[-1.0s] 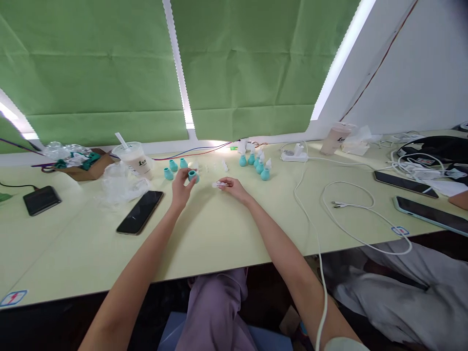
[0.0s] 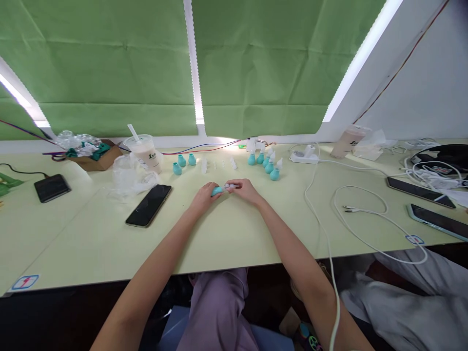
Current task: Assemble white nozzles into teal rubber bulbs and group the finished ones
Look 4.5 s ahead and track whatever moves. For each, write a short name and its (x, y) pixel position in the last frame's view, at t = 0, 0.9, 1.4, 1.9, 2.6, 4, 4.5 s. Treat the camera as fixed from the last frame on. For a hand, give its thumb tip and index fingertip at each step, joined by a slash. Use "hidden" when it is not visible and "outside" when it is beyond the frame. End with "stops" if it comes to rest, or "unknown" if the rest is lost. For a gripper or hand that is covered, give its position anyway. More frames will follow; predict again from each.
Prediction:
teal rubber bulb: (217, 191) (217, 193) (218, 193) (219, 191) (219, 177) (229, 187) (229, 188)
white nozzle: (229, 187) (228, 190) (227, 191) (228, 188) (215, 168) (218, 185) (218, 186)
left hand: (222, 193)/(219, 190) (222, 196)/(220, 193) (223, 195)/(219, 196) (225, 193)/(222, 189) (216, 173)/(218, 173) (215, 185)/(215, 183) (215, 186)/(216, 186)
right hand: (228, 190)/(224, 186) (227, 193)/(223, 189) (224, 193)/(221, 190) (224, 190)/(221, 183) (214, 182)/(214, 173) (222, 189)/(223, 190) (223, 190)/(224, 192)

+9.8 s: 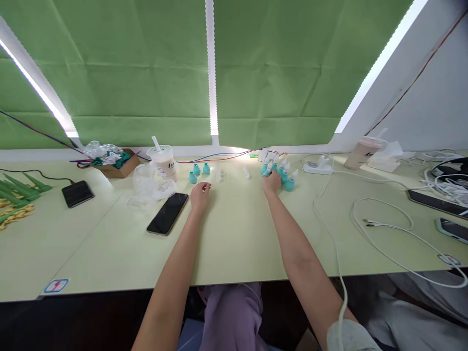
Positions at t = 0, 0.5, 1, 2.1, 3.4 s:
left hand: (208, 185)/(211, 187) (209, 186)/(212, 188) (209, 186)/(211, 189) (218, 190)/(218, 188) (213, 187)/(216, 185)
right hand: (266, 169)/(268, 174) (266, 175)/(270, 170) (263, 176)/(273, 166) (216, 183)/(215, 182) (238, 176)/(234, 178)

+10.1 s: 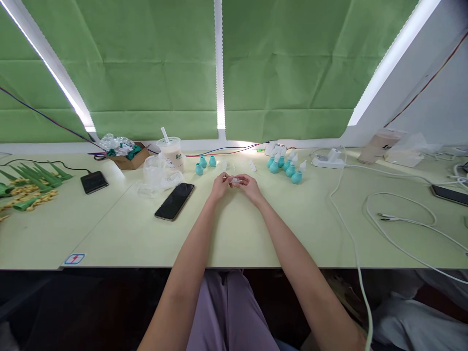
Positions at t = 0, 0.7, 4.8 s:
white nozzle: (235, 181) (249, 181) (249, 183)
left hand: (234, 176)/(231, 181) (231, 178)/(233, 182) (218, 164)/(222, 166)
right hand: (234, 183)/(236, 179) (248, 183)/(247, 180) (273, 149)/(267, 142)

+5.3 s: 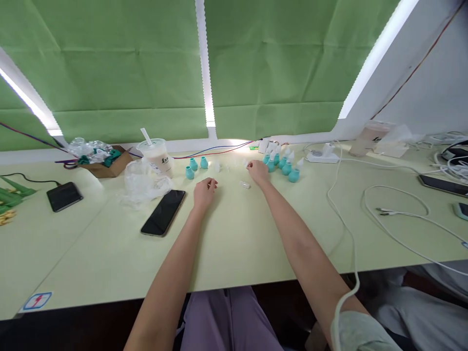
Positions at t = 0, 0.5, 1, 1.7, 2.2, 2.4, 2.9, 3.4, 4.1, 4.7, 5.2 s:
white nozzle: (246, 185) (246, 185) (246, 185) (232, 185) (241, 192) (242, 193) (243, 192) (242, 192) (242, 194) (245, 195) (246, 195)
translucent nozzle cap: (249, 166) (214, 179) (209, 180) (226, 185) (235, 192) (237, 192) (238, 192) (237, 192) (238, 194) (241, 195) (242, 194)
left hand: (214, 181)/(218, 186) (216, 180)/(215, 176) (212, 181)/(212, 175) (227, 190)/(229, 180) (238, 196)/(234, 194) (239, 195)/(235, 193) (239, 194)/(237, 193) (239, 192)/(237, 192) (240, 194)/(239, 195) stops
right hand: (248, 167)/(248, 167) (213, 174)/(217, 175) (230, 170)/(229, 167) (231, 184)/(231, 182) (238, 189)/(239, 192) (238, 190)/(239, 191) (240, 192)/(241, 191) (241, 190)/(241, 189) (241, 192)/(242, 192) stops

